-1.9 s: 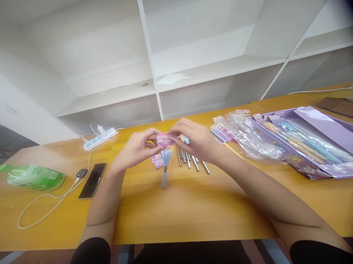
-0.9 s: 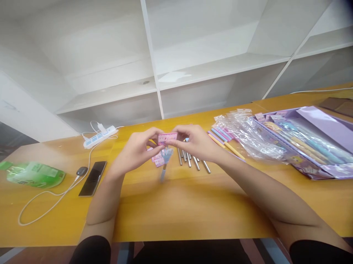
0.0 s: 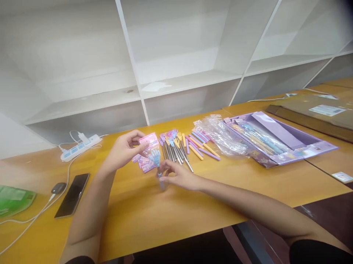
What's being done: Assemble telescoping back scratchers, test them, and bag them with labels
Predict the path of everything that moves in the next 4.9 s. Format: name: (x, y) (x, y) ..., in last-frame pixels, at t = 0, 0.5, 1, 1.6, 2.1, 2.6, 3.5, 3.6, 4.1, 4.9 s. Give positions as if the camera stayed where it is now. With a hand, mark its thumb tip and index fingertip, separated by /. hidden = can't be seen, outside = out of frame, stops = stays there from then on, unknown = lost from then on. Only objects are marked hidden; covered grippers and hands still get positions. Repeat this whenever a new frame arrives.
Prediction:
bagged blue back scratcher with pink label: (155, 158) (197, 137) (232, 120) hidden hidden hidden hidden hidden hidden hidden
blue claw with telescoping metal shaft: (174, 139) (174, 139) (174, 139) (174, 139) (166, 136) (158, 133) (126, 124) (126, 124) (113, 124) (123, 124)
light blue handle sleeve: (199, 137) (199, 137) (199, 137) (199, 137) (199, 137) hidden hidden hidden (158, 147) (154, 150)
left hand: (151, 145)/(147, 143) (144, 142)/(145, 138) (146, 143)/(148, 142) (146, 143)/(149, 143) (151, 145)/(153, 145) (165, 147)/(162, 153) (138, 133)/(140, 130) (137, 132)/(140, 130) (125, 129)/(132, 131) (133, 130)/(136, 134)

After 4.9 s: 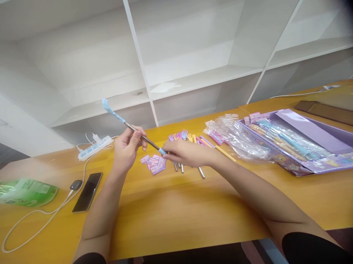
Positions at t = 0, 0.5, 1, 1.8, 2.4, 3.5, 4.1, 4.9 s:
blue claw with telescoping metal shaft: (130, 127) (185, 94) (183, 118) (178, 132) (177, 137) (169, 141) (163, 144) (163, 127)
light blue handle sleeve: (163, 153) (166, 139) (135, 135) (138, 142) (144, 145) (134, 143) hidden hidden
left hand: (141, 131)/(145, 136) (166, 149)/(166, 149) (134, 137)/(138, 137) (144, 143)/(142, 140) (150, 145)/(149, 142) (144, 143)/(139, 141) (157, 148)/(153, 149) (127, 131)/(126, 134)
right hand: (164, 157)/(171, 160) (161, 141)/(164, 143) (197, 106)/(197, 103) (192, 120)/(196, 132) (186, 124)/(193, 136) (170, 145)/(173, 141) (171, 145)/(167, 144) (188, 124)/(187, 123)

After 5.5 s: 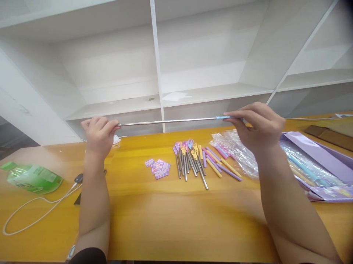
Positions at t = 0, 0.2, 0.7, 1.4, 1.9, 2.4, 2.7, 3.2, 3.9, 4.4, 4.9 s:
blue claw with telescoping metal shaft: (178, 120) (184, 116) (193, 110) (189, 112) (187, 115) (181, 124) (178, 129) (175, 142) (174, 145) (172, 140) (171, 128)
light blue handle sleeve: hidden hidden (98, 125) (96, 125) (118, 125) (137, 129) (145, 133) (153, 142) (160, 144) (153, 140) (126, 130)
left hand: (118, 124)/(118, 127) (106, 123)/(105, 125) (109, 123)/(101, 125) (101, 126)/(98, 129) (122, 126)/(122, 128) (138, 131)/(138, 129) (146, 134)/(147, 132) (166, 144)/(168, 142) (162, 146)/(163, 145) (154, 143)/(151, 145) (130, 134)/(122, 138)
right hand: (224, 117)/(225, 117) (253, 108)/(253, 108) (274, 104)/(272, 101) (267, 104)/(265, 102) (240, 110)/(237, 109) (215, 122)/(212, 120) (204, 129)/(199, 127) (185, 145)/(180, 145) (187, 148)/(181, 148) (195, 144)/(183, 141) (223, 127)/(204, 124)

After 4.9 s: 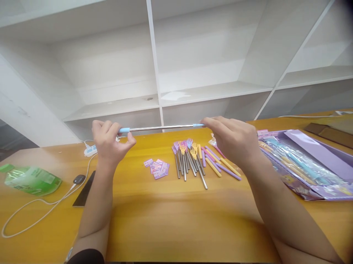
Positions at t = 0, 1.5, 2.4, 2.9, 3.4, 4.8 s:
blue claw with telescoping metal shaft: (168, 128) (195, 109) (199, 108) (199, 109) (197, 113) (175, 142)
light blue handle sleeve: (124, 131) (104, 125) (101, 125) (101, 125) (119, 130) (159, 144)
left hand: (128, 134)/(120, 138) (109, 129)/(103, 134) (105, 126)/(104, 126) (104, 126)/(105, 124) (119, 130)/(117, 128) (161, 144)/(157, 143)
right hand: (221, 127)/(202, 123) (289, 97)/(272, 97) (294, 100)/(288, 95) (286, 103)/(287, 89) (263, 105)/(264, 97) (187, 143)/(183, 141)

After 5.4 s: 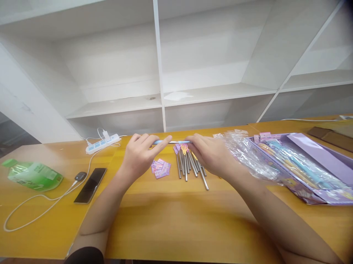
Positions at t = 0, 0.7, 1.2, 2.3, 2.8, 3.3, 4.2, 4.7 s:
blue claw with telescoping metal shaft: (179, 142) (177, 136) (175, 124) (196, 108) (201, 104) (204, 104) (192, 120) (188, 127)
light blue handle sleeve: (158, 142) (146, 136) (125, 128) (78, 124) (82, 123) (79, 124) (135, 133) (146, 136)
left hand: (155, 142)/(170, 138) (145, 136)/(159, 135) (124, 126)/(136, 124) (87, 123)/(78, 125) (91, 122)/(83, 125) (87, 126)/(80, 127) (140, 135)/(132, 134) (154, 139)/(147, 139)
right hand: (190, 144)/(186, 143) (197, 140)/(189, 138) (219, 125)/(211, 122) (303, 98)/(296, 90) (287, 104)/(307, 81) (319, 94)/(314, 84) (235, 115)/(230, 112) (216, 128)/(207, 126)

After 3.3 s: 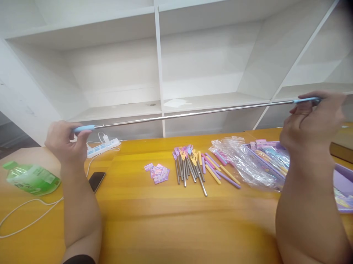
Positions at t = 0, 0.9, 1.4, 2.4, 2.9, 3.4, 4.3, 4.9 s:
blue claw with telescoping metal shaft: (201, 112) (190, 127) (186, 133) (174, 131) (178, 134) (177, 134) (167, 123) (182, 136)
light blue handle sleeve: (84, 128) (136, 138) (147, 141) (148, 138) (153, 140) (152, 140) (159, 143) (170, 166)
long clear plastic bag: hidden hidden hidden hidden hidden (240, 156) (241, 109) (184, 134)
left hand: (92, 130)/(84, 131) (141, 140)/(133, 139) (154, 144)/(148, 144) (146, 141)/(147, 141) (152, 143)/(152, 143) (151, 144)/(151, 143) (165, 150)/(174, 151) (184, 161)/(183, 170)
right hand: (305, 105)/(301, 97) (231, 123)/(226, 120) (213, 134)/(204, 132) (227, 142)/(233, 146) (231, 164)/(236, 157) (227, 155)/(234, 153) (221, 122)/(220, 130) (202, 129)/(200, 130)

